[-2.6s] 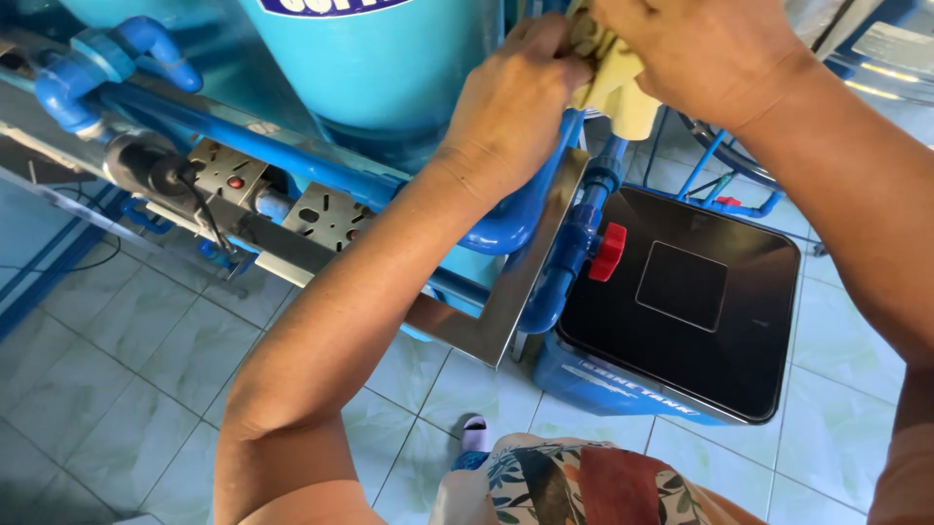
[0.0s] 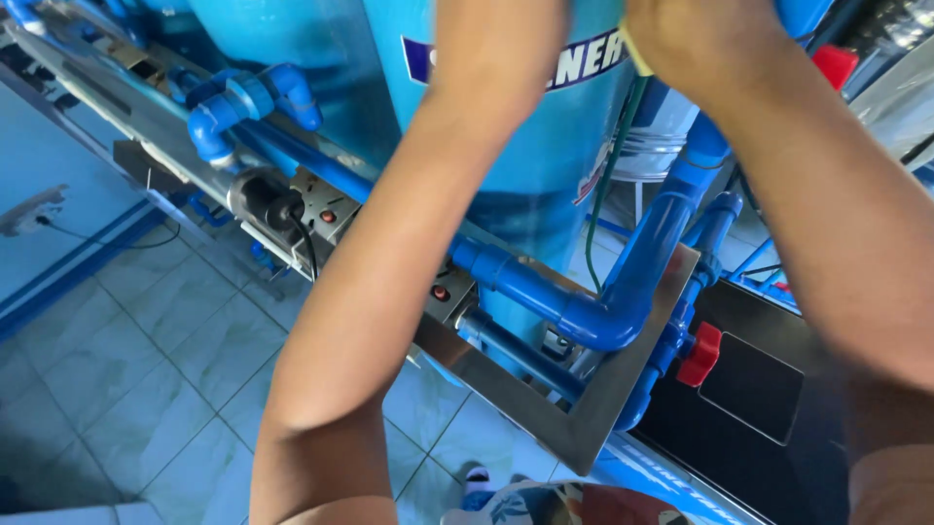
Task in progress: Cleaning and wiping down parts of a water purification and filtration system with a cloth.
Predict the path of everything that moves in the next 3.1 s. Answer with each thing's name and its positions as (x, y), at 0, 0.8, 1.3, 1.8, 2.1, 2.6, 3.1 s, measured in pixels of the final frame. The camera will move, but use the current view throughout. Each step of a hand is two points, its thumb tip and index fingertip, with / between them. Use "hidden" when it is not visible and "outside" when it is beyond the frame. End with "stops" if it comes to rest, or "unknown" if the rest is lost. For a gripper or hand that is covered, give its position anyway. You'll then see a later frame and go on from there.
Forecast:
yellow cleaning cloth: hidden (501, 108) (435, 91) outside (439, 92) (561, 51) (479, 115)

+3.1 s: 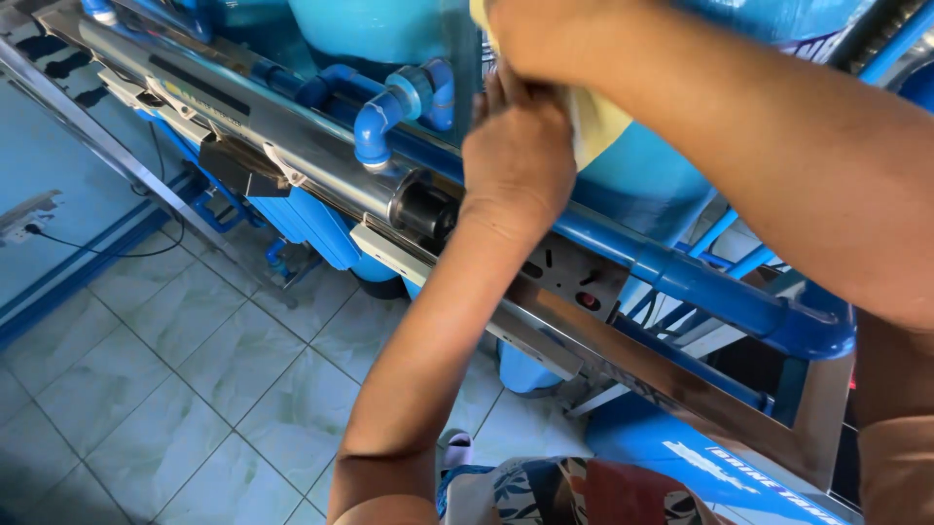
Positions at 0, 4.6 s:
yellow cleaning cloth: (591, 120) outside
left hand: (544, 117)/(534, 89) outside
right hand: (506, 33)/(513, 29) outside

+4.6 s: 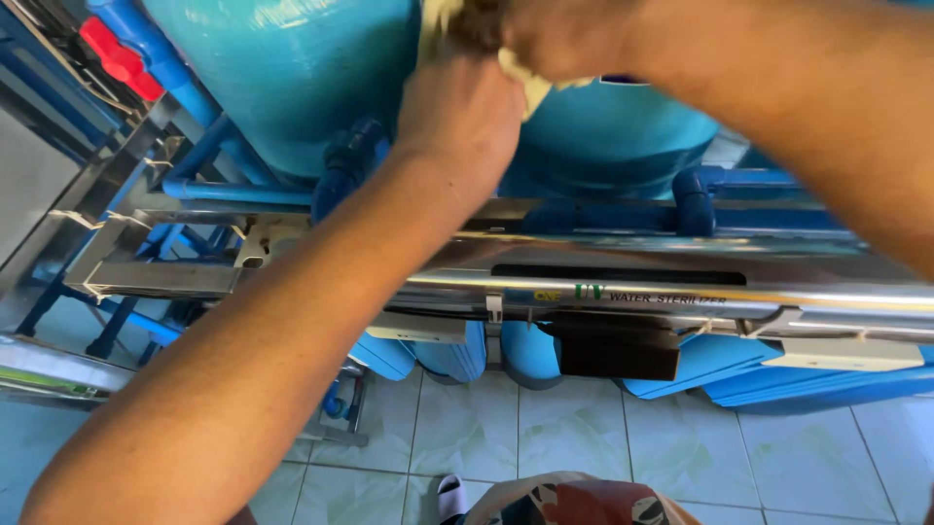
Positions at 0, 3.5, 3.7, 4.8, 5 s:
yellow cleaning cloth: (504, 58) hidden (327, 152) (631, 271) (706, 257)
left hand: (494, 103)/(494, 106) (199, 133)/(182, 107) (202, 170)/(99, 120) (655, 334)/(667, 290) (767, 328)/(783, 305)

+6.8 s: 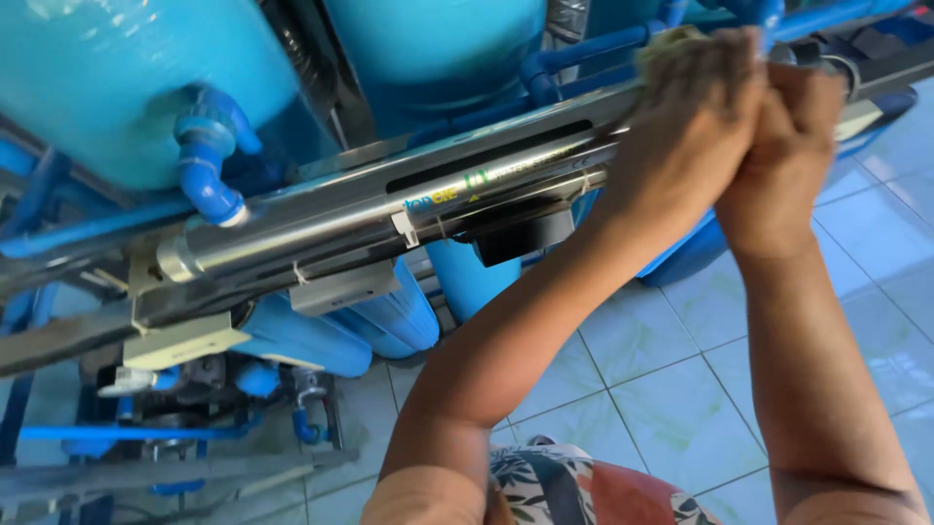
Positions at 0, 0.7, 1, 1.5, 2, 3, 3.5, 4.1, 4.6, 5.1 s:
yellow cleaning cloth: (679, 51) (433, 157) (285, 285) (305, 249) (606, 121) (220, 302) (366, 271) (183, 322) (498, 212) (715, 156)
left hand: (729, 102)/(737, 30) (422, 143)/(416, 119) (270, 286)/(250, 231) (314, 302)/(312, 255) (642, 192)/(650, 138) (262, 359)/(234, 316) (393, 322)/(374, 291) (209, 371)/(191, 337) (511, 268)/(522, 225) (735, 216)/(757, 159)
right hand: (720, 125)/(724, 98) (462, 160)/(430, 137) (287, 293)/(258, 269) (340, 305)/(319, 290) (633, 186)/(637, 190) (296, 355)/(268, 345) (408, 313)/(389, 307) (239, 385)/(198, 367) (536, 261)/(517, 244) (748, 174)/(747, 180)

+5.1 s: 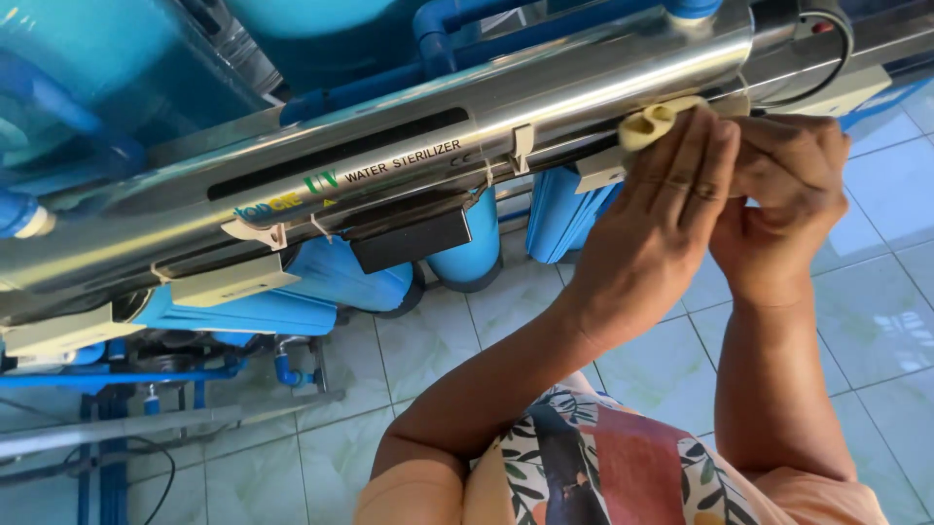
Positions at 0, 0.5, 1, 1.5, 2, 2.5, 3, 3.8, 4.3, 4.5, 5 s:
yellow cleaning cloth: (664, 122) (611, 220) (831, 144) (800, 160) (730, 111) (688, 177) (569, 155) (754, 127) (712, 187) (707, 187) (929, 118)
left hand: (682, 198)/(704, 132) (596, 251)/(598, 199) (745, 213)/(774, 164) (765, 201)/(704, 162) (677, 234)/(697, 197) (671, 280)/(630, 242) (694, 228)/(608, 173) (819, 210)/(758, 157) (773, 252)/(736, 228) (783, 234)/(750, 204) outside
right hand: (704, 146)/(700, 154) (606, 235)/(610, 203) (877, 129)/(921, 68) (747, 83)/outside (738, 62)/(740, 35) (709, 177)/(712, 141) (597, 184)/(578, 116) (768, 140)/(802, 52) (736, 221)/(742, 190) (732, 233)/(726, 198) (921, 167)/outside

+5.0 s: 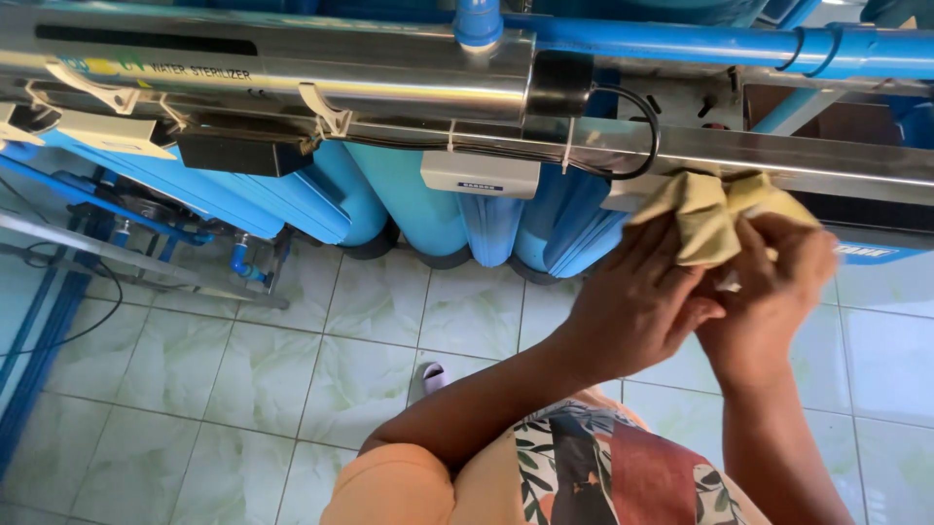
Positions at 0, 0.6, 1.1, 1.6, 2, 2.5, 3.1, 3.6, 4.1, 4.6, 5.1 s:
yellow cleaning cloth: (712, 211) (599, 207) (865, 201) (696, 146) (884, 156) (804, 148) (277, 202) outside outside outside outside
left hand: (715, 311)/(706, 249) (605, 291)/(598, 241) (791, 300)/(815, 229) (669, 252)/(688, 188) (835, 243)/(902, 183) (767, 250)/(816, 180) (266, 289)/(236, 251) outside outside outside outside
right hand: (707, 261)/(737, 232) (618, 233)/(627, 192) (835, 240)/(895, 199) (691, 179)/(712, 125) (862, 191)/(881, 187) (796, 175)/(818, 159) (343, 218)/(319, 186) outside outside outside outside

